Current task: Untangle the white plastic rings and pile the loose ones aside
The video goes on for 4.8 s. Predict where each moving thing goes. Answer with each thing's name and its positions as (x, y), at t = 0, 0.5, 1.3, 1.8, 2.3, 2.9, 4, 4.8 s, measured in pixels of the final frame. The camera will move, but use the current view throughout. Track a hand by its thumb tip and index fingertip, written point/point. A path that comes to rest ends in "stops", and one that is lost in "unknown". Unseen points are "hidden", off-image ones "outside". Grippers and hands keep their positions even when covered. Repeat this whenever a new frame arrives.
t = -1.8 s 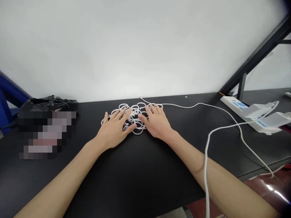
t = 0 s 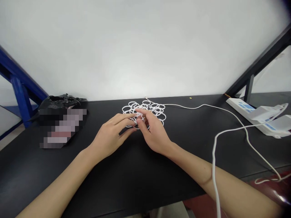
white plastic ring: (132, 121) (131, 124) (130, 124) (129, 123) (116, 116) (100, 118) stops
left hand: (134, 128)/(136, 126) (136, 131)/(133, 115) (133, 130)/(134, 116) (134, 130)/(135, 116) (120, 118)/(119, 109) (128, 126)/(130, 126) (133, 129)/(134, 118) (137, 134)/(136, 123)
right hand: (139, 119)/(136, 110) (134, 122)/(135, 122) (137, 122)/(132, 120) (138, 122)/(133, 121) (136, 124)/(133, 117) (136, 126)/(134, 121) (136, 124)/(131, 122) (135, 125)/(135, 128)

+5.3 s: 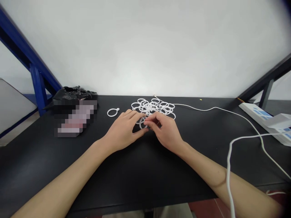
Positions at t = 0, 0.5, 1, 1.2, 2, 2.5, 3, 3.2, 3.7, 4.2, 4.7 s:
white plastic ring: (144, 123) (116, 110) (106, 116) stops
white plastic ring: hidden (139, 120) (139, 120) (139, 125) (143, 126) (144, 127) (137, 119) (122, 108) (117, 112) stops
left hand: (146, 128)/(146, 119) (121, 112)/(115, 105) (132, 118)/(132, 110) (143, 131)/(143, 127) (148, 131)/(145, 125) (148, 132)/(145, 127) (141, 122)/(139, 113) (126, 110)/(123, 102) (123, 111)/(121, 104) (144, 127)/(148, 115) (143, 123)/(144, 120)
right hand: (146, 121)/(146, 123) (146, 121)/(145, 118) (143, 128)/(141, 123) (145, 127)/(143, 127) (143, 124)/(143, 124) (145, 125)/(146, 128) (145, 122)/(145, 115) (148, 125)/(147, 118) (148, 124)/(147, 124) (150, 118)/(145, 116) (148, 119)/(144, 119)

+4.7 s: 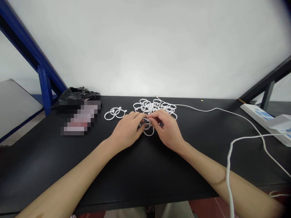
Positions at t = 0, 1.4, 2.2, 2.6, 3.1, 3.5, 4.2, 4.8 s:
white plastic ring: (148, 125) (146, 125) (143, 116) (143, 115) (139, 114) (138, 119) (116, 112) (112, 112)
white plastic ring: hidden hidden hidden hidden (153, 115) (155, 111) (150, 119) (142, 121)
left hand: (145, 123)/(146, 120) (152, 131)/(150, 124) (148, 117)/(147, 113) (148, 118)/(146, 110) (146, 118)/(146, 109) (145, 123)/(148, 114) (121, 111)/(119, 104) (142, 116)/(144, 116)
right hand: (151, 119)/(147, 119) (150, 120)/(150, 124) (149, 120)/(147, 118) (149, 116)/(152, 118) (153, 113)/(154, 115) (158, 108)/(160, 112) (145, 124)/(148, 118) (143, 128)/(145, 118)

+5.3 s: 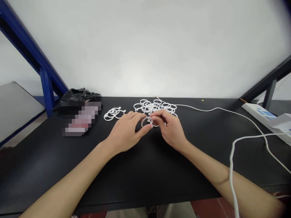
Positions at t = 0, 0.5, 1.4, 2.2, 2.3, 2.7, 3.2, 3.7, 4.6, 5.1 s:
white plastic ring: (146, 123) (147, 126) (120, 115) (118, 121) stops
white plastic ring: hidden hidden hidden (150, 120) (149, 121) (149, 125) (148, 125) (148, 125) (121, 113) (118, 113)
left hand: (150, 125)/(147, 120) (150, 130)/(148, 122) (126, 116)/(123, 109) (148, 129)/(149, 116) (147, 129)/(149, 117) (149, 130)/(148, 123) (150, 132)/(148, 124) (150, 131)/(150, 120) (125, 115)/(125, 107) (119, 117)/(119, 109)
right hand: (153, 117)/(150, 118) (152, 119)/(149, 121) (152, 125)/(149, 126) (149, 125)/(150, 118) (149, 126)/(149, 115) (147, 124)/(144, 121) (149, 123)/(146, 125) (149, 123)/(147, 127) (151, 125)/(148, 123) (153, 123)/(151, 115)

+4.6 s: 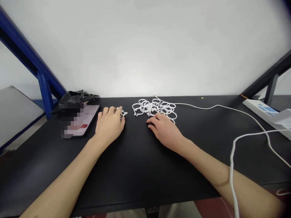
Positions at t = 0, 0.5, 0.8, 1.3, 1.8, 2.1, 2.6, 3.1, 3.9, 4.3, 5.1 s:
left hand: (124, 116)/(123, 108) (118, 118)/(118, 110) (128, 118)/(129, 108) (143, 126)/(146, 115) (143, 119)/(144, 120) (144, 121)/(145, 122) (142, 123)/(146, 120) (142, 122)/(146, 121) (143, 117)/(144, 117) stops
right hand: (150, 125)/(147, 123) (152, 122)/(150, 115) (155, 120)/(154, 120) (155, 114)/(156, 117) (147, 126)/(148, 127) (145, 129)/(147, 128) (145, 125)/(146, 115) (147, 122)/(149, 119) (147, 120)/(145, 122) (145, 121)/(148, 109) (144, 127)/(142, 120)

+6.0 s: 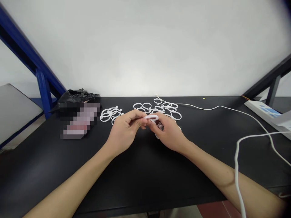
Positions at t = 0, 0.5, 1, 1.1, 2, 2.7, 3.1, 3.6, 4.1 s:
white plastic ring: (151, 117) (145, 117) (143, 115) (144, 115) (145, 125) (121, 118) stops
white plastic ring: (157, 124) (155, 124) (156, 128) (156, 128) hidden hidden hidden (155, 122) (148, 119)
left hand: (146, 119)/(148, 121) (141, 111)/(141, 115) (141, 110)/(141, 114) (142, 110)/(142, 115) (152, 130)/(153, 119) (121, 112)/(122, 114) (123, 110)/(122, 107) (151, 126)/(153, 125) (146, 117)/(143, 121)
right hand: (148, 121)/(146, 122) (145, 126)/(148, 125) (145, 129)/(148, 119) (146, 126)/(147, 116) (150, 123)/(147, 126) (148, 129)/(147, 127) (151, 123)/(149, 123) (154, 117)/(148, 114) (148, 121)/(155, 130)

